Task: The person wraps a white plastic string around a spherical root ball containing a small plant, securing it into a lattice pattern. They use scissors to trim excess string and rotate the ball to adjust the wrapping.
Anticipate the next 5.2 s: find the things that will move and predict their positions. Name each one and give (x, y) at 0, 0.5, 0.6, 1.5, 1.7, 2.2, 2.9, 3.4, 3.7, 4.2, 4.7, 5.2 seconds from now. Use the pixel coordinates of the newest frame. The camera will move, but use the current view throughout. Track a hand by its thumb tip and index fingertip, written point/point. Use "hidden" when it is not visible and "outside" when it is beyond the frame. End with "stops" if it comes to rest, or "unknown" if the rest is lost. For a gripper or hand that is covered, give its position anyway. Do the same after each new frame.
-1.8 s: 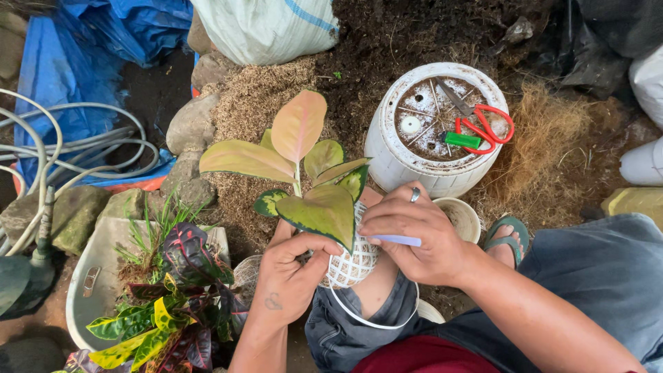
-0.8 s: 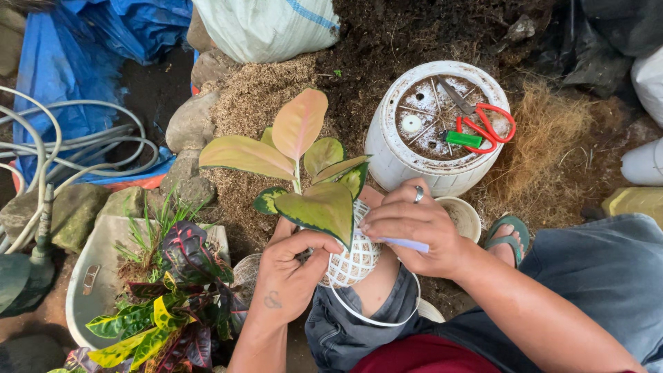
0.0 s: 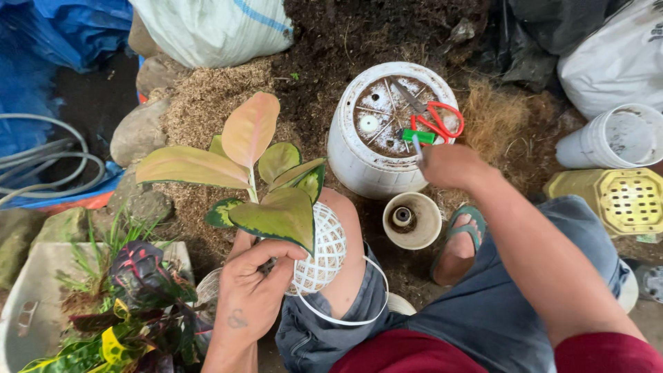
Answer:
small plant with string-wrapped root ball: (283, 216) (287, 227) (289, 223) (291, 234) (293, 234) (289, 236) (285, 238) (287, 233) (288, 228) (279, 243) (274, 248) (282, 247)
white plastic string: (352, 323) (369, 326) (376, 317) (371, 290) (370, 293) (370, 295) (359, 260) (351, 235) (344, 227) (338, 236) (335, 244) (341, 242)
left hand: (290, 262)/(299, 256) (297, 264)/(307, 255) (301, 263)/(311, 251) (330, 280)/(318, 248) (330, 280)/(319, 249) (329, 281)/(317, 251) (329, 286)/(318, 257) (294, 276)/(264, 251) (277, 266)/(257, 230) (294, 286)/(296, 250) (298, 280)/(273, 229) (311, 287)/(306, 268)
right hand: (421, 164)/(429, 167) (387, 167)/(395, 173) (358, 250)/(361, 245) (342, 261)/(330, 238) (341, 260)/(341, 245) (340, 260)/(349, 246) (328, 260)/(317, 236) (327, 252)/(312, 231) (328, 242)/(337, 239) (317, 254)/(330, 247) (315, 262)/(327, 256) (321, 261)/(331, 253)

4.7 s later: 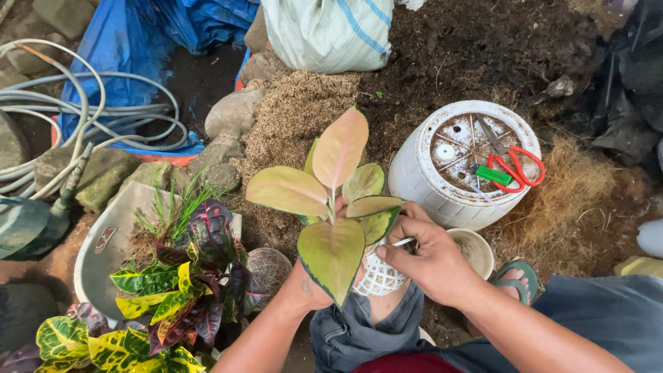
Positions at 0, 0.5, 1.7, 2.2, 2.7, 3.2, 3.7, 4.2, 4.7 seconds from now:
small plant with string-wrapped root ball: (347, 230) (352, 232) (344, 227) (335, 238) (350, 232) (349, 238) (352, 234) (358, 230) (360, 230)
red-handled scissors: (508, 160) (508, 160) (508, 160) (518, 156) (611, 108) (466, 306) (456, 305) stops
white plastic string: (402, 242) (408, 243) (420, 227) (412, 235) (415, 227) (418, 232) (420, 229) (437, 219) (415, 211)
left hand: (362, 264)/(352, 212) (369, 275)/(368, 257) (353, 247)/(341, 209) (351, 266)/(341, 224) (363, 256)/(361, 226) (370, 260)/(370, 233) (371, 254)/(367, 247) (377, 251)/(375, 238) (378, 254)/(374, 245)
right hand: (380, 254)/(391, 252) (385, 254)/(396, 250) (553, 168)/(551, 164) (529, 180)/(533, 162) (589, 134)/(599, 144) (461, 342)/(465, 294) (449, 333)/(469, 285) (453, 336)/(468, 286) (453, 337)/(465, 296)

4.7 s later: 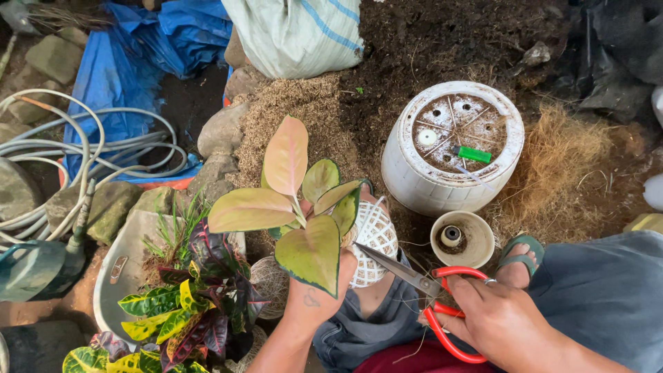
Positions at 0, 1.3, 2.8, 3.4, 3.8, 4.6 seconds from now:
small plant with string-wrapped root ball: (326, 230) (311, 242) (329, 239) (324, 236) (325, 239) (337, 229)
red-handled scissors: (434, 290) (495, 101) (494, 112) stops
left hand: (347, 251)/(341, 243) (337, 260)/(309, 232) (370, 294)/(324, 219) (356, 262)/(347, 222) (356, 263)/(352, 225) (351, 266)/(334, 205)
right hand: (440, 323)/(447, 280) (482, 119)/(489, 102) (367, 261)/(355, 211) (440, 216)/(443, 228) (401, 269)/(369, 251) (402, 266)/(379, 240)

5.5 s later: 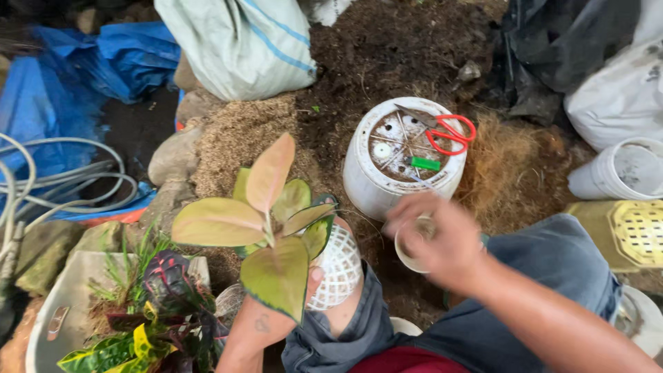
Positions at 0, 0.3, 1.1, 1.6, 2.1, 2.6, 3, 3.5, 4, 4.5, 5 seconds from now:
small plant with string-wrapped root ball: (293, 249) (294, 250) (289, 256) (290, 240) (315, 232) (301, 229) (301, 240) (307, 241) (307, 233) stops
translucent glue stick: (418, 178) (418, 178) (418, 178) (418, 178) (418, 178) (418, 178) (425, 178) (411, 186) (393, 197) (367, 212) (368, 212)
green lighter: (425, 164) (425, 164) (451, 144) (487, 190) (495, 185) (477, 182) (447, 190) (379, 209) (393, 215) (390, 220) (389, 222)
left hand: (320, 269)/(307, 268) (318, 268)/(308, 257) (312, 283)/(301, 277) (313, 267)/(299, 233) (336, 254)/(334, 218) (323, 258)/(317, 212) (324, 266)/(316, 224) (329, 264)/(327, 246) (325, 255)/(327, 237) (332, 255)/(334, 236) (331, 257)/(329, 234)
right hand: (398, 225)/(402, 215) (474, 126)/(470, 149) (445, 151)/(453, 139) (475, 184)/(477, 179) (477, 180)/(482, 172) (454, 182)/(466, 175) (428, 192)/(430, 183) (360, 223)/(356, 218) (393, 208)/(383, 203) (398, 202)/(384, 219) (393, 200)/(380, 216)

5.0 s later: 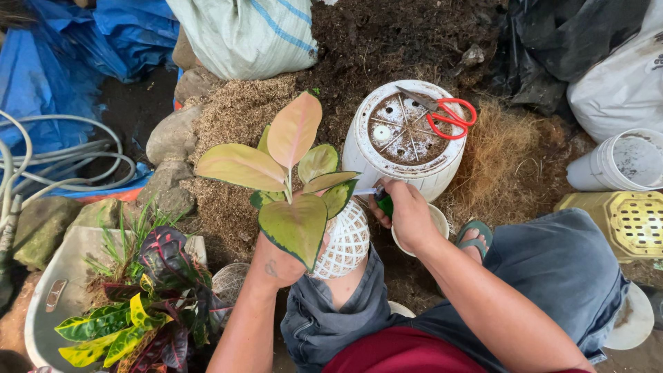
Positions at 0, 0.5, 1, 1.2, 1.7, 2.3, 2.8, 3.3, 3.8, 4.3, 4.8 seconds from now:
small plant with string-wrapped root ball: (307, 209) (306, 210) (307, 210) (306, 210) (306, 210) (306, 210) (305, 210) (306, 209) (302, 213) (307, 219) (312, 224)
green lighter: (384, 203) (383, 203) (383, 204) (382, 204) (383, 204) (382, 204) (382, 204) (383, 204) (427, 158) hidden hidden
left hand: (326, 236)/(324, 213) (327, 237)/(324, 210) (326, 237)/(321, 206) (327, 238)/(317, 202) (325, 238)/(319, 206) (326, 238)/(319, 208) (325, 238)/(321, 211) (327, 237)/(321, 210) (322, 240)/(315, 219) (327, 247)/(326, 238) (322, 256)/(320, 214)
right hand: (389, 181)/(376, 198) (387, 180)/(375, 195) (387, 182)/(374, 197) (386, 182)/(374, 199) (386, 184)/(374, 200) (385, 182)/(372, 197) (386, 183)/(372, 195) (389, 184)/(371, 190) (432, 169)/(427, 148) (367, 199)/(350, 183) (380, 172)/(381, 170)

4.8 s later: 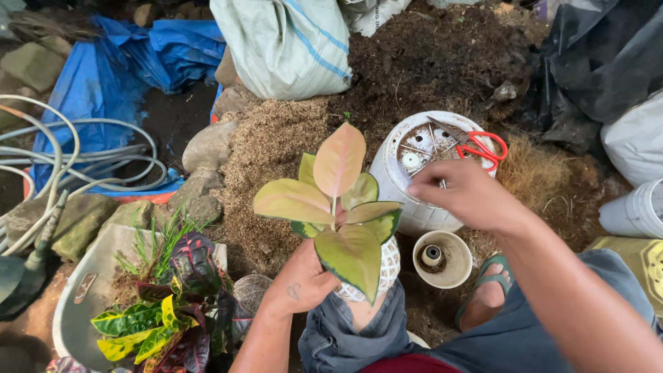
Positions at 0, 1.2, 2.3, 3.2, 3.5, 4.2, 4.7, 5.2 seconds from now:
small plant with string-wrapped root ball: (345, 237) (339, 229) (337, 227) (337, 228) (336, 228) stops
translucent glue stick: hidden (407, 242) (404, 249) (406, 255) (403, 278) (406, 245) stops
left hand: (353, 269)/(353, 228) (352, 258)/(335, 203) (349, 256)/(335, 206) (349, 258)/(336, 209) (349, 256)/(338, 212) (347, 255)/(341, 216) (348, 257)/(343, 220) (346, 260)/(344, 222)
right hand: (415, 193)/(415, 191) (383, 249)/(383, 243) (382, 251)/(383, 242) (381, 251)/(380, 243) (385, 263)/(373, 253) (386, 248)/(387, 240) (382, 249)/(384, 241) (381, 246)/(385, 241)

